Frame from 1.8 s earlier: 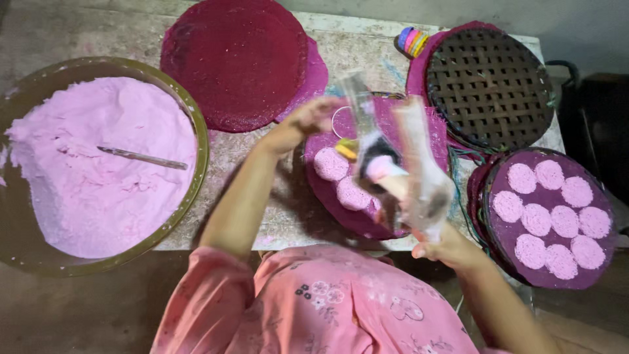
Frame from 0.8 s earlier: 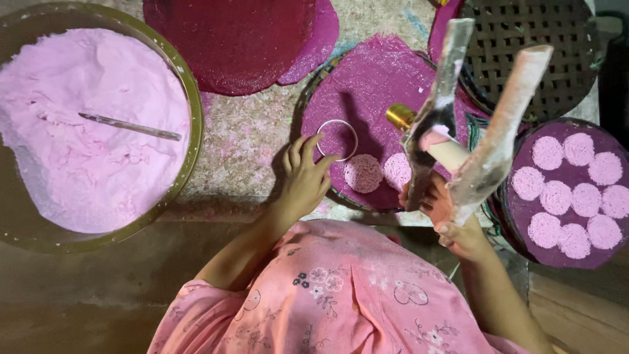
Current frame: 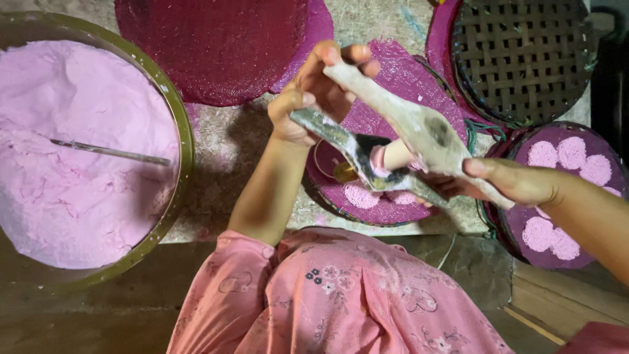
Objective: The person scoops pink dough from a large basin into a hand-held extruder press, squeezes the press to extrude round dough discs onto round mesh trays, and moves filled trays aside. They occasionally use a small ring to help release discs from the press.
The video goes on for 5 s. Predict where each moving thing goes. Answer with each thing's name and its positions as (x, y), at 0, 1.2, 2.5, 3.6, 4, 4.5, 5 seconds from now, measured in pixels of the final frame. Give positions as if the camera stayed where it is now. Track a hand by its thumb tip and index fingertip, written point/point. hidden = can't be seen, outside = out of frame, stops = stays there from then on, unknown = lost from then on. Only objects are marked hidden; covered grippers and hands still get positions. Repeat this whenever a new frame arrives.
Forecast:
two-handled dough extruder press: (398, 154) (354, 122) (419, 157) (491, 182) (415, 153) (359, 141) (364, 138)
round tray with purple mesh: (383, 136) (383, 136) (383, 136) (392, 152) (385, 153) stops
left hand: (307, 101)/(330, 68) (276, 51)/(287, 51) (333, 163)/(326, 111) (321, 181)/(334, 173) (335, 130)/(337, 90) (259, 83)/(283, 93) (285, 88)/(297, 98)
right hand: (469, 163)/(426, 174) (391, 145)/(387, 170) (468, 209)/(415, 172) (517, 242)/(463, 197) (460, 200)/(413, 187) (395, 150)/(398, 176) (394, 152)/(401, 164)

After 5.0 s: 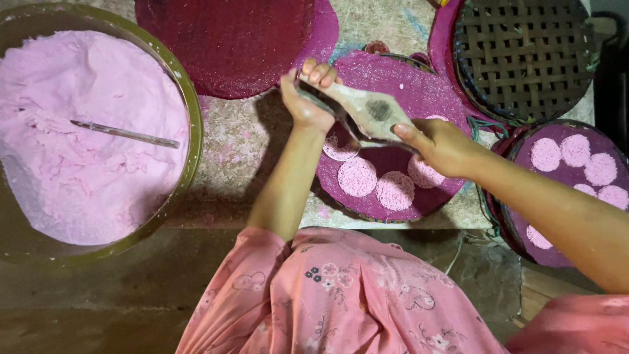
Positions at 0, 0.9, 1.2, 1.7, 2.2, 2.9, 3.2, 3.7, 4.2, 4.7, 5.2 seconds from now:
two-handled dough extruder press: (369, 116) (360, 115) (356, 112) (496, 147) (514, 176) (284, 314) (104, 293) outside outside outside (3, 185)
small white ring: (340, 141) (340, 141) (340, 141) (341, 143) (388, 147) (383, 131) stops
long flat dough spatula: (125, 133) (125, 133) (125, 133) (125, 133) (125, 133) (125, 133) (125, 133) (99, 127) (32, 177) (139, 183) (78, 138)
left hand: (293, 67)/(305, 77) (289, 55)/(302, 68) (278, 40)/(310, 50) (336, 171)/(352, 114) (408, 181)/(447, 116) (259, 292)/(261, 282) (90, 306)/(106, 283) outside outside outside (50, 192)/outside
right hand: (397, 126)/(404, 144) (389, 127)/(390, 139) (385, 128)/(386, 143) (517, 187)/(470, 169) (499, 227)/(481, 221) (333, 330)/(336, 288) (254, 251)/(239, 226) (106, 139)/(107, 120) (73, 177)/(39, 169) (156, 180)/(123, 191) (88, 141)/(86, 133)

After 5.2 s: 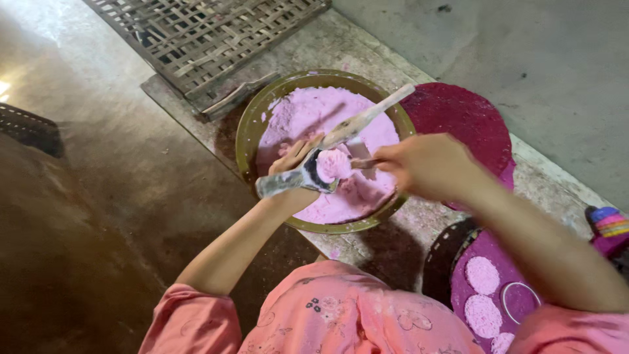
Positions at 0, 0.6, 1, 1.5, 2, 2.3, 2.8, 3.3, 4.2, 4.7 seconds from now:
two-handled dough extruder press: (326, 159) (333, 167) (334, 167) (329, 157) (314, 155) (318, 157) (291, 126) (264, 91) (547, 316) outside
small white ring: (521, 304) (521, 304) (521, 304) (521, 304) (521, 304) (521, 304) (521, 304) (521, 304) (521, 304) (534, 311)
long flat dough spatula: (375, 163) (379, 179) (385, 181) (381, 168) (379, 160) (376, 171) (340, 176) (344, 176) (318, 161) (318, 161)
left hand: (333, 178)/(322, 135) (340, 189)/(337, 148) (335, 177)/(338, 144) (327, 167)/(330, 134) (324, 172)/(324, 150) (321, 164)/(325, 139) (305, 142)/(294, 118) (280, 110)/(265, 98) (520, 331)/(525, 304) (581, 319)/(606, 290)
right hand: (393, 172)/(384, 165) (367, 188)/(363, 177) (379, 190)/(373, 177) (426, 176)/(396, 156) (433, 176)/(410, 162) (391, 182)/(383, 173) (358, 196)/(349, 172) (354, 191)/(339, 172) outside outside

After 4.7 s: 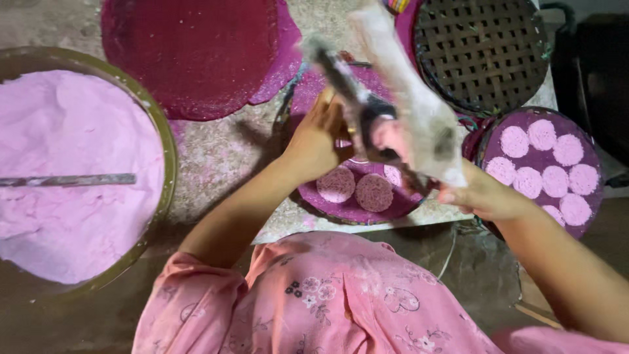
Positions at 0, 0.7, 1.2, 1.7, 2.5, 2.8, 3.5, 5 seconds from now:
two-handled dough extruder press: (403, 133) (397, 182) (386, 118) (389, 120) (384, 116) (383, 117) (493, 151) (472, 171)
small white ring: (360, 146) (358, 148) (358, 148) (358, 148) (358, 148) (358, 148) (361, 149) (347, 117)
left hand: (361, 148)/(360, 108) (309, 91)/(367, 76) (308, 62)/(321, 60) (318, 71)/(329, 70) (315, 59)/(327, 62) (313, 54)/(329, 59) (366, 174)/(361, 115) (347, 181)/(356, 169)
right hand: (451, 200)/(414, 161) (448, 188)/(404, 208) (424, 126)/(413, 159) (418, 128)/(427, 162) (413, 127)/(408, 153) (408, 128)/(407, 150) (516, 197)/(475, 161) (494, 220)/(455, 185)

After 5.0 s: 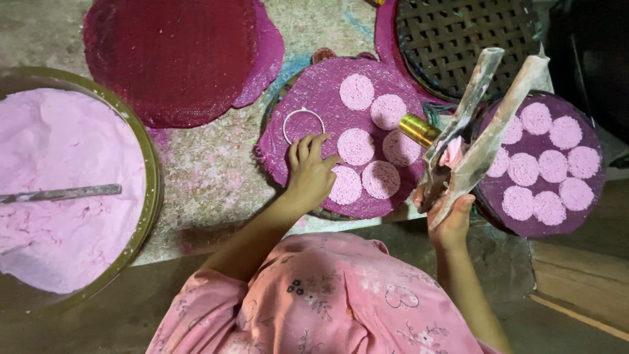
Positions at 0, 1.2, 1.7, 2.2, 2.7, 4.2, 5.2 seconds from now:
two-handled dough extruder press: (454, 155) (369, 122) (325, 90) (336, 79) (337, 76) (414, 117) (36, 338)
small white ring: (304, 129) (304, 129) (304, 129) (304, 129) (304, 129) (302, 157) (306, 147)
left hand: (331, 174)/(340, 162) (273, 55)/(332, 39) (233, 43)/(258, 56) (250, 29)/(270, 43) (252, 32)/(273, 44) (312, 177)/(287, 110) outside/(45, 321)
right hand: (477, 203)/(439, 171) (410, 136)/(389, 157) (351, 92)/(367, 121) (356, 84)/(369, 95) (360, 79)/(372, 93) (425, 165)/(407, 160) (170, 282)/(152, 257)

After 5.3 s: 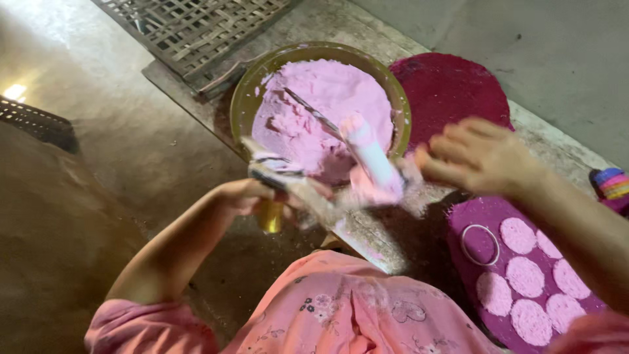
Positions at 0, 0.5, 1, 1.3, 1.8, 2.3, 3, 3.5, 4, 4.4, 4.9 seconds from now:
two-handled dough extruder press: (319, 187) (229, 103) (228, 104) (229, 103) (231, 103) (309, 122) (281, 94) (317, 116) (300, 122) (319, 133) (308, 123)
long flat dough spatula: (316, 114) (314, 112) (330, 99) (306, 127) (343, 160) (362, 122) (367, 131) (381, 132) (357, 116) (370, 133) (375, 132)
left hand: (281, 200)/(304, 194) (249, 124)/(246, 123) (253, 118)/(249, 117) (252, 121)/(246, 114) (252, 108)/(236, 93) (325, 139)/(321, 105) (300, 106)/(287, 79) (311, 111)/(299, 84) (320, 139)/(310, 104) (331, 143)/(334, 123) (319, 139)/(310, 99)
right hand: (420, 157)/(414, 157) (333, 127)/(333, 118) (339, 111)/(334, 100) (315, 135)/(301, 121) (353, 169)/(331, 160) (345, 130)/(336, 125) (364, 139)/(355, 123) (372, 128)/(367, 127) (395, 117)/(390, 110) (347, 140)/(345, 132) (367, 136)/(362, 129)

